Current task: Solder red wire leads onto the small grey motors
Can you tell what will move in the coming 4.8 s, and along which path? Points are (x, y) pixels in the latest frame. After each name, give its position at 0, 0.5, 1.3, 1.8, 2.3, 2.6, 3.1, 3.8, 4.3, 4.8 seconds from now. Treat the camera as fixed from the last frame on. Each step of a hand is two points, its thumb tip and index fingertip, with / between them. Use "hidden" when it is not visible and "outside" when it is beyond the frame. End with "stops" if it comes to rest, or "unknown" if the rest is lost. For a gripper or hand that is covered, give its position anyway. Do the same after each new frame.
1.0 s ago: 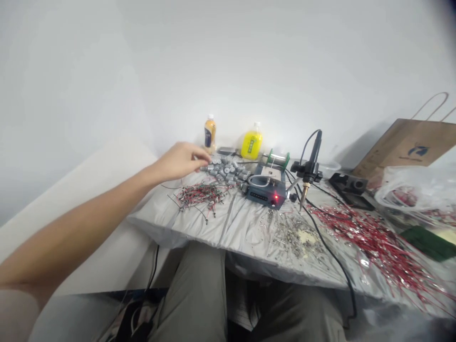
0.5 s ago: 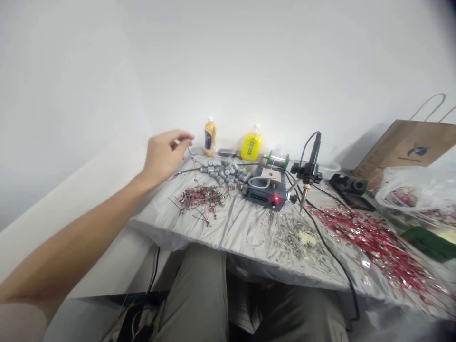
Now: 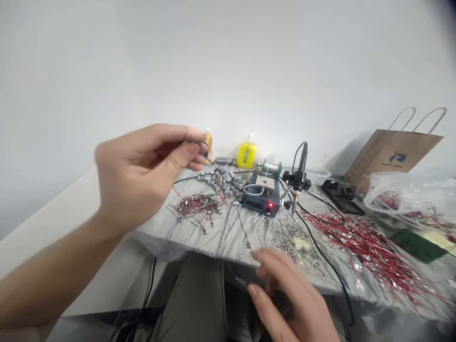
red and black wire lead with small green board: (217, 176) (220, 237) (242, 280) (247, 275) (232, 264) (223, 264) (221, 265) (218, 266) (202, 270) (200, 275)
red and black wire lead with board and silver connector: (241, 228) (240, 261) (270, 284) (254, 280) (242, 282) (240, 292) (245, 279) (277, 268) (289, 271) (296, 272)
left hand: (202, 146)/(206, 136) (224, 223)/(232, 224) (240, 270)/(240, 262) (254, 281)/(256, 274) (232, 257)/(228, 252) (232, 257)/(220, 255) unknown

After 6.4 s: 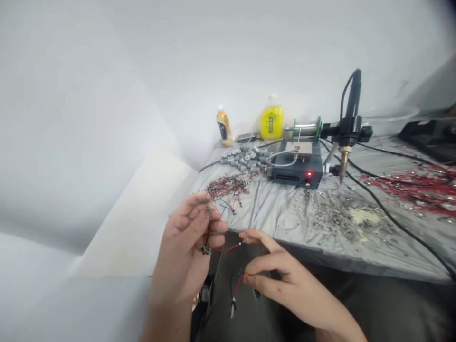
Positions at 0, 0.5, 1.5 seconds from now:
red and black wire lead with small green board: (208, 245) (206, 234) (208, 241)
red and black wire lead with board and silver connector: (241, 285) (251, 294) (308, 318)
left hand: (224, 211)/(206, 200) (204, 200)/(190, 196) (187, 210)/(176, 205)
right hand: (247, 283)/(246, 290) (251, 282)/(247, 292) (298, 304)/(293, 317)

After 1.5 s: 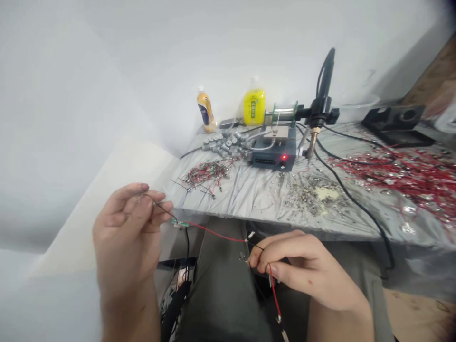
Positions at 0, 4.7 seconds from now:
red and black wire lead with small green board: (182, 224) (250, 201)
red and black wire lead with board and silver connector: (271, 280) outside
left hand: (157, 194)/(145, 190) (289, 186)/(283, 178)
right hand: (264, 270)/(259, 281) outside

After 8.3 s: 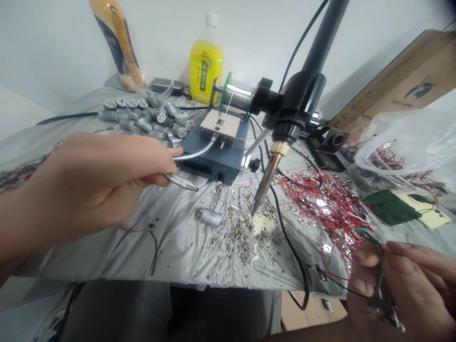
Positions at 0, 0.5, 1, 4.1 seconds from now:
red and black wire lead with board and silver connector: (372, 266) (360, 259) (353, 255) (334, 265)
flexible solder feed tube with metal nozzle: (160, 166) (162, 168) (163, 169) (159, 124)
right hand: (383, 245)/(394, 248) (365, 238)/(380, 241) (356, 238)/(371, 237) (336, 268)/(321, 268)

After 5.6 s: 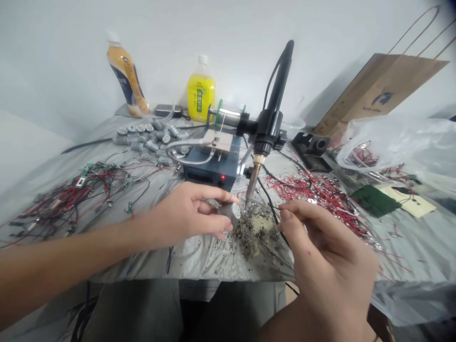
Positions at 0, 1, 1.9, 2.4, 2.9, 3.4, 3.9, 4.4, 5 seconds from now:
red and black wire lead with board and silver connector: (276, 208) (274, 210) (267, 212) (265, 212) (261, 213) (264, 212) (263, 212) (259, 209) (258, 210)
right hand: (285, 213)/(281, 216) (282, 216)/(275, 212) (278, 219)/(269, 215) (282, 219)/(271, 220) (275, 218)/(265, 215) (280, 218)/(270, 216) (279, 219)/(272, 214) (276, 216)/(267, 212) (272, 216)/(266, 214)

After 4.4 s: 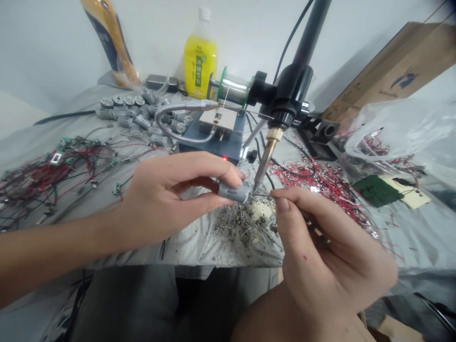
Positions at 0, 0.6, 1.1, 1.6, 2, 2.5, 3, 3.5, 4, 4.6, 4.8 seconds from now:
left hand: (233, 200)/(242, 189) (234, 200)/(243, 189) (237, 197)/(246, 185) (233, 195)/(243, 188) (226, 191)/(241, 185) (228, 195)/(241, 187) (229, 194)/(238, 185) (227, 194)/(243, 186) (225, 188)/(243, 186) stops

